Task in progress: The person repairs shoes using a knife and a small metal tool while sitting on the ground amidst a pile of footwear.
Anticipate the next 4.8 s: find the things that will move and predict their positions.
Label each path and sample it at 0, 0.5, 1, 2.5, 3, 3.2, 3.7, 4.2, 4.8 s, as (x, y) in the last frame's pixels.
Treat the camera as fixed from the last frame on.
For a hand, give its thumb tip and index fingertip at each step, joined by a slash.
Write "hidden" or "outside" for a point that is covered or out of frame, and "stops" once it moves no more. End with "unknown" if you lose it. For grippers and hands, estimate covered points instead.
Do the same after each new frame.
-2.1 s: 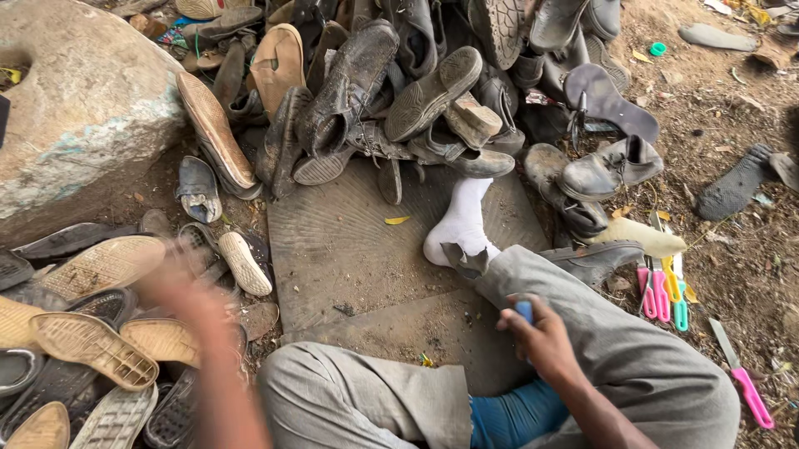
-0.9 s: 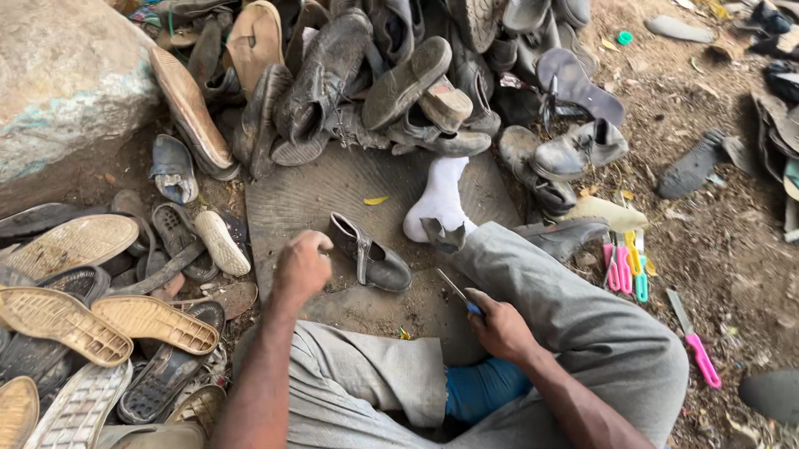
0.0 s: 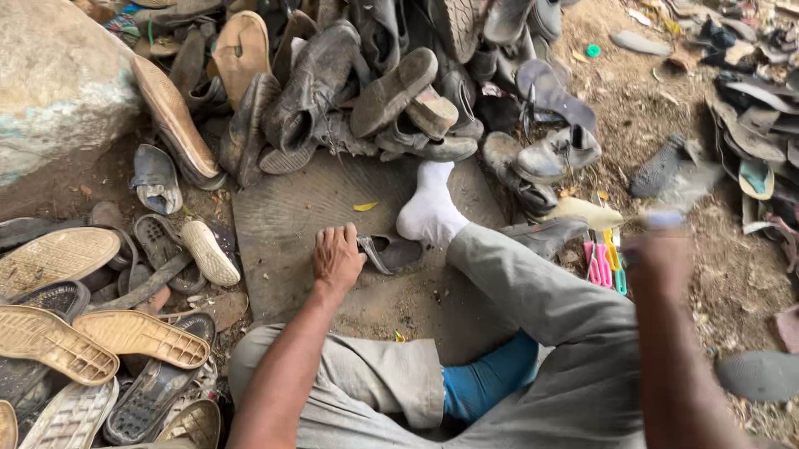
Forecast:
blue-handled knife: (662, 220) (437, 330) (424, 286) (406, 289) (402, 283) (397, 302) (430, 308) (438, 319) (448, 333)
small black strap shoe: (387, 254) (399, 256) (408, 249) (413, 244) (417, 248) (419, 250) (439, 253) (458, 261) (460, 263)
left hand: (364, 256)/(349, 225) (387, 258)/(385, 241) (403, 264)/(395, 264) (402, 254)/(398, 253) (404, 255)/(401, 250) (401, 253)/(398, 248) (438, 265)/(443, 261) (456, 264)/(460, 266) (453, 307)/(451, 298)
right hand: (591, 223)/(593, 225) (430, 339)/(434, 339) (430, 305)/(435, 302) (406, 295)/(406, 302) (400, 288)/(400, 299) (396, 306)/(397, 304) (424, 308)/(426, 307) (433, 317)/(433, 314) (446, 342)/(442, 349)

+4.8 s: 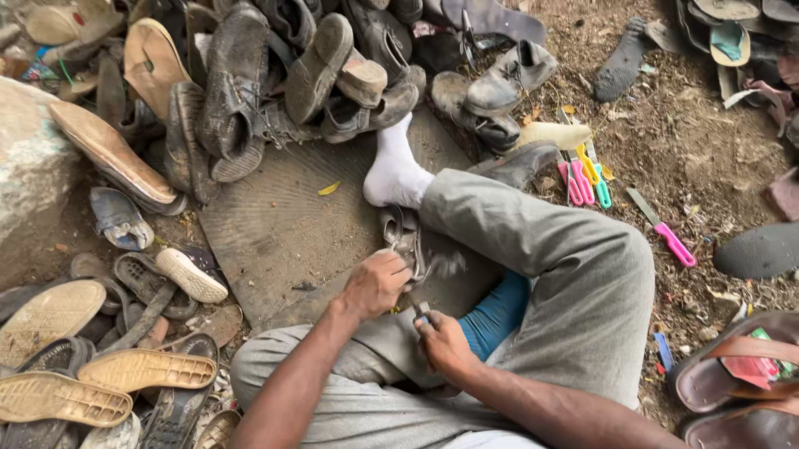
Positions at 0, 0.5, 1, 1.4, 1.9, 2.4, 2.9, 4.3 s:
blue-handled knife: (418, 312) (433, 284) (421, 257) (405, 262) (401, 249) (400, 242) (387, 237) (375, 294)
small black strap shoe: (403, 243) (361, 239) (348, 230) (345, 229) (346, 230) (337, 247) (334, 252) (369, 236)
left hand: (410, 288)/(406, 281) (422, 264)/(417, 262) (410, 232)/(407, 227) (396, 223)/(393, 224) (380, 207)/(380, 214) (385, 228)/(377, 230) (373, 219)/(368, 223) (325, 219)/(332, 217)
right hand: (418, 321)/(416, 330) (437, 294)/(442, 295) (422, 262)/(422, 261) (403, 270)/(406, 271) (401, 257)/(403, 256) (399, 248)/(397, 254) (388, 248)/(390, 259) (379, 299)/(380, 298)

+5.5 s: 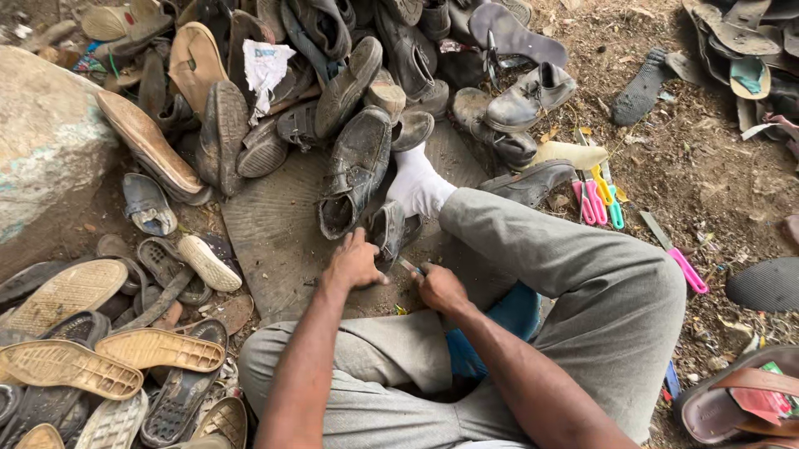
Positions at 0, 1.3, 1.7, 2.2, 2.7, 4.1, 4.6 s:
blue-handled knife: (412, 269) (423, 274) (418, 296) (413, 256) (539, 177) hidden (412, 240)
small black strap shoe: (391, 231) (400, 228) (403, 239) (399, 255) (387, 247) (387, 247) (353, 269)
left hand: (388, 285)/(376, 255) (404, 239)/(405, 234) (384, 236)/(391, 237) (389, 253)/(386, 254) (376, 257)/(363, 249) (333, 259)/(336, 274) (358, 260)/(360, 261)
right hand: (413, 273)/(421, 277) (420, 272)/(428, 281) (414, 306)/(423, 312) (423, 278)/(423, 268) (525, 210)/(519, 204) (397, 296)/(395, 296) (403, 269)/(413, 247)

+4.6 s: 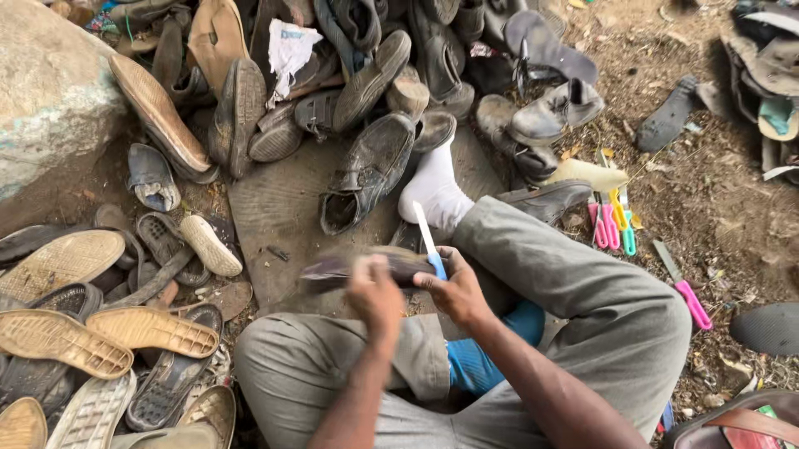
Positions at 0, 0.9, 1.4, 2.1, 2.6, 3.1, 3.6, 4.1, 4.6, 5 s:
blue-handled knife: (429, 246) (519, 210) (472, 240) (443, 265) stops
large worn black loafer: (368, 172) (368, 172) (377, 165) (339, 228) (363, 230) (364, 322) (287, 269) (310, 267) hidden hidden
small dusty grey strap shoe: (431, 131) (431, 131) (431, 131) (431, 131) (431, 131) (431, 131) (431, 131) (431, 131) (431, 131) (408, 134)
flat black shoe sole: hidden hidden hidden hidden hidden (441, 183) (547, 162) hidden hidden hidden
left hand: (373, 260)/(374, 261) (330, 297)/(336, 302) (401, 195)/(350, 161) (356, 213)/(323, 202) (358, 240)/(337, 219) (373, 330)/(381, 320) (246, 267)/(229, 264) (270, 254)/(284, 244) (318, 240)/(329, 236) (352, 253)/(349, 253)
right hand: (419, 274)/(430, 253) (507, 229)/(504, 237) (465, 253)/(470, 259) (378, 230)/(384, 196) (379, 175)/(367, 194) (490, 116)/(479, 131) (632, 174)/(599, 147) (354, 291)/(349, 237) (545, 163)/(570, 149) (433, 130)/(451, 123)

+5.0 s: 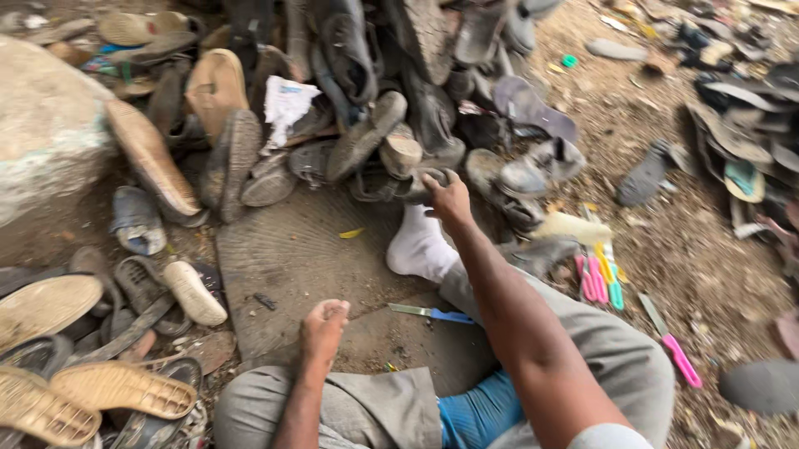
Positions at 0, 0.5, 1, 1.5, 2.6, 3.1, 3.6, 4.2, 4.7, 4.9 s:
blue-handled knife: (431, 313) (425, 317) (420, 320) (412, 319) (421, 297) (425, 283) (417, 278) (411, 293) (414, 311) (415, 303)
small dusty grey strap shoe: (402, 186) (357, 298) (345, 289) (349, 293) (376, 280) (379, 272) (390, 268) (399, 258) (403, 252) (411, 256)
left hand: (344, 304)/(340, 302) (332, 309)/(313, 288) (358, 315)/(336, 304) (368, 305)/(348, 302) (389, 299)/(377, 297) (406, 282)/(392, 280) (402, 277)/(396, 284) (404, 266)/(399, 271) (409, 257)/(403, 265) (410, 275)/(398, 276)
right hand: (426, 181)/(443, 173) (384, 278)/(383, 270) (434, 330)/(430, 314) (418, 328)/(420, 324) (426, 311)/(425, 296) (434, 304)/(435, 293) (426, 309)/(425, 288) (407, 298)/(405, 301) (405, 319)/(403, 309) (408, 311)/(408, 311)

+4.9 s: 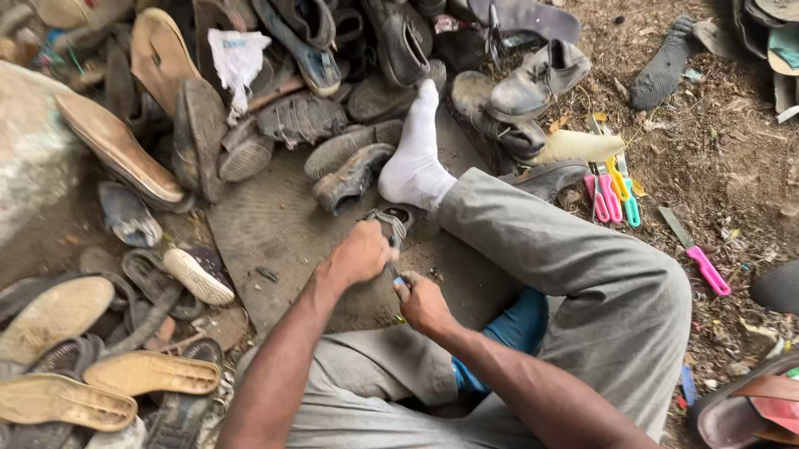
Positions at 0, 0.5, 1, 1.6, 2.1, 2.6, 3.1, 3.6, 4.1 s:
blue-handled knife: (397, 278) (425, 293) (434, 305) (425, 285) (445, 292) (408, 249) (396, 252) (393, 265) (390, 279)
small dusty grey strap shoe: (390, 228) (407, 239) (416, 246) (427, 245) (411, 253) (349, 271) (350, 276) (350, 274) (357, 267)
left hand: (393, 247)/(382, 249) (431, 261)/(419, 261) (442, 247)/(433, 253) (429, 227)/(425, 241) (435, 285)/(428, 284) (392, 249)/(387, 252) (382, 241)/(378, 243) (377, 239)/(374, 241) (371, 237)/(369, 238)
right hand: (394, 284)/(396, 283) (419, 289)/(421, 293) (430, 308)/(436, 309) (418, 285)/(424, 288) (444, 289)/(444, 289) (409, 255)/(411, 252) (398, 257)/(403, 261) (399, 279)/(401, 279) (397, 289)/(400, 288)

